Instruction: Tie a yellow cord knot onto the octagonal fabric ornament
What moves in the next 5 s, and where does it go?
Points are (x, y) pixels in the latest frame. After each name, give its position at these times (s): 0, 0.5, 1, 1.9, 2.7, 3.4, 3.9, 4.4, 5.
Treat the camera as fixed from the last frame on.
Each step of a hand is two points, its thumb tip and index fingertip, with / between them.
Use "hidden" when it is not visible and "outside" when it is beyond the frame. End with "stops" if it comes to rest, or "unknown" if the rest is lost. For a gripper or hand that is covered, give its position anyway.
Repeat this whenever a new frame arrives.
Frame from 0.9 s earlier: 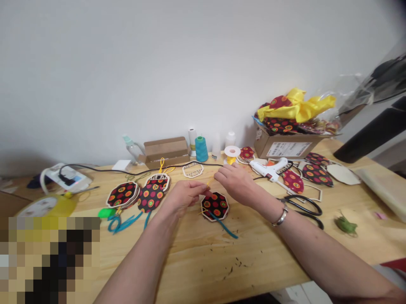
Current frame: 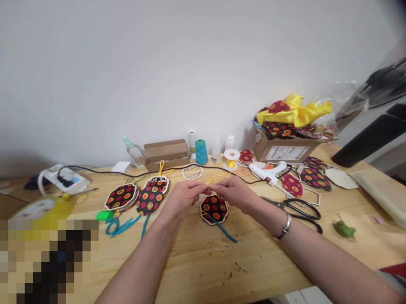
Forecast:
yellow cord: (212, 183) (215, 184) (215, 185) (218, 185) (224, 181) (216, 184) (217, 181) (211, 180) (191, 190)
white spool of yellow cord: (231, 158) (231, 158) (231, 158) (231, 158) (231, 158) (231, 158) (231, 158) (233, 167) (245, 164)
left hand: (209, 186)/(211, 191) (214, 188)/(217, 196) (215, 190)/(219, 193) (216, 199)/(214, 206) (215, 196)/(217, 203) (219, 186)/(223, 191) (215, 187)/(220, 192) (212, 183)/(213, 195) (184, 195)/(190, 199)
right hand: (211, 185)/(218, 198) (212, 183)/(220, 190) (211, 183)/(217, 190) (219, 173)/(225, 181) (224, 171)/(230, 177) (215, 181)/(217, 188) (218, 171)/(229, 175) (233, 167)/(232, 163) (246, 153)/(245, 158)

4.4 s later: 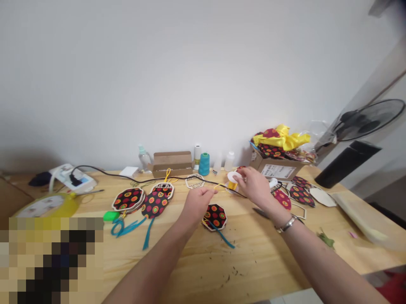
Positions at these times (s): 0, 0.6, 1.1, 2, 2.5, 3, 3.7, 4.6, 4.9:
yellow cord: (216, 187) (199, 195) (210, 208) hidden hidden (191, 232) (191, 216) (213, 226) (213, 229)
white spool of yellow cord: (233, 179) (244, 176) (242, 159) (273, 176) (217, 182) (226, 170) (224, 172) (228, 172) (228, 172)
left hand: (216, 190)/(217, 201) (194, 198)/(197, 203) (212, 208)/(214, 215) unknown
right hand: (233, 179)/(233, 176) (245, 168)/(244, 172) (246, 148)/(252, 152) (271, 158)/(259, 158) (214, 182)/(210, 171) (227, 168)/(227, 158) (225, 178)/(224, 164) (215, 216)/(216, 227) (220, 210)/(224, 221)

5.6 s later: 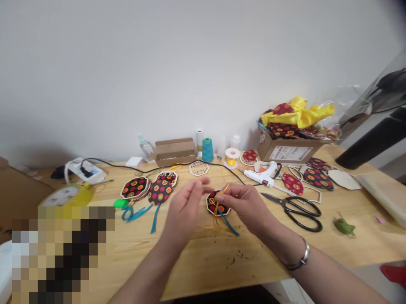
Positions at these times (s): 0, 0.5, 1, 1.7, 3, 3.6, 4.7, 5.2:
yellow cord: (217, 207) (215, 205) (213, 201) (209, 210) (206, 217) (205, 215) (208, 217) (208, 218)
black scissors: (296, 209) (296, 209) (296, 209) (294, 209) (240, 182) (238, 204) (240, 199) (239, 200)
left hand: (199, 184)/(206, 179) (217, 196)/(220, 203) (216, 197)/(219, 203) (209, 194)/(212, 197) (208, 191)/(211, 194) (203, 189)/(206, 190) (210, 193)/(213, 197) (210, 194)/(213, 196)
right hand: (215, 196)/(219, 205) (214, 193)/(218, 201) (217, 188)/(217, 200) (311, 214)/(303, 210) (237, 200)/(231, 189) (240, 192)/(232, 226) (242, 192)/(235, 217) (240, 193)/(236, 215)

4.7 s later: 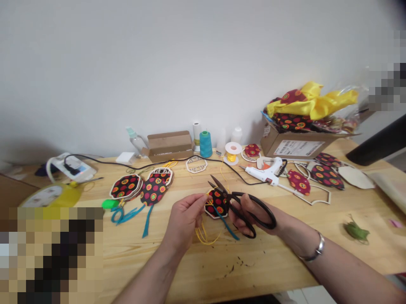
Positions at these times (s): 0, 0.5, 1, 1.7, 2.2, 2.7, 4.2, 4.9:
black scissors: (242, 208) (241, 208) (277, 209) (299, 210) stops
left hand: (207, 195)/(211, 199) (207, 196)/(210, 198) (205, 195)/(209, 198) (208, 196)/(211, 205) (213, 200)/(216, 206) (216, 201)/(219, 204) (211, 197)/(212, 202) (218, 205)/(221, 209)
right hand: (244, 197)/(235, 223) (242, 199)/(237, 221) (278, 211)/(285, 210) (208, 200)/(204, 192) (213, 198)/(214, 199) (216, 196)/(216, 199) (217, 202)/(213, 205) (217, 196)/(217, 202)

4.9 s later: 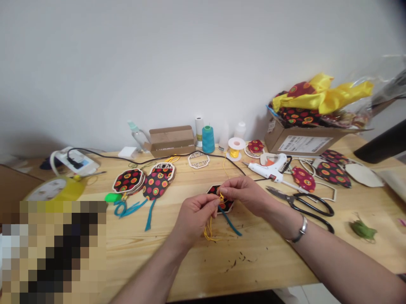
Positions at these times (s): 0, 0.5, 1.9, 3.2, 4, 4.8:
yellow cord: (213, 216) (211, 217) (210, 219) (211, 225) (209, 219) (211, 226)
left hand: (220, 200)/(224, 204) (218, 198)/(219, 205) (216, 196)/(216, 206) (219, 199)/(222, 205) (212, 193)/(213, 200) (223, 204)/(223, 211)

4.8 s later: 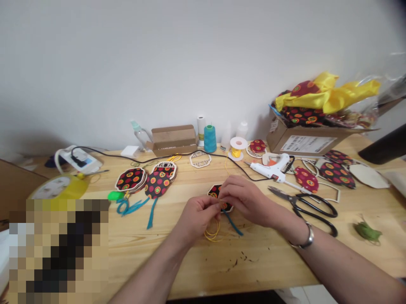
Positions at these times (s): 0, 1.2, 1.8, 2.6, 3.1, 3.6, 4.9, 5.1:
yellow cord: (213, 225) (212, 216) (212, 217) stops
left hand: (224, 203)/(225, 211) (215, 193)/(217, 200) (215, 193)/(218, 194) (217, 194)/(218, 198) (218, 197)/(221, 198) (217, 196)/(220, 199) (217, 197)/(219, 202) (218, 197)/(219, 202)
right hand: (224, 197)/(220, 203) (222, 195)/(218, 198) (222, 195)/(218, 199) (222, 196)/(221, 199) (223, 195)/(222, 198) (222, 193)/(223, 195) (221, 195)/(219, 197) (222, 196)/(220, 197)

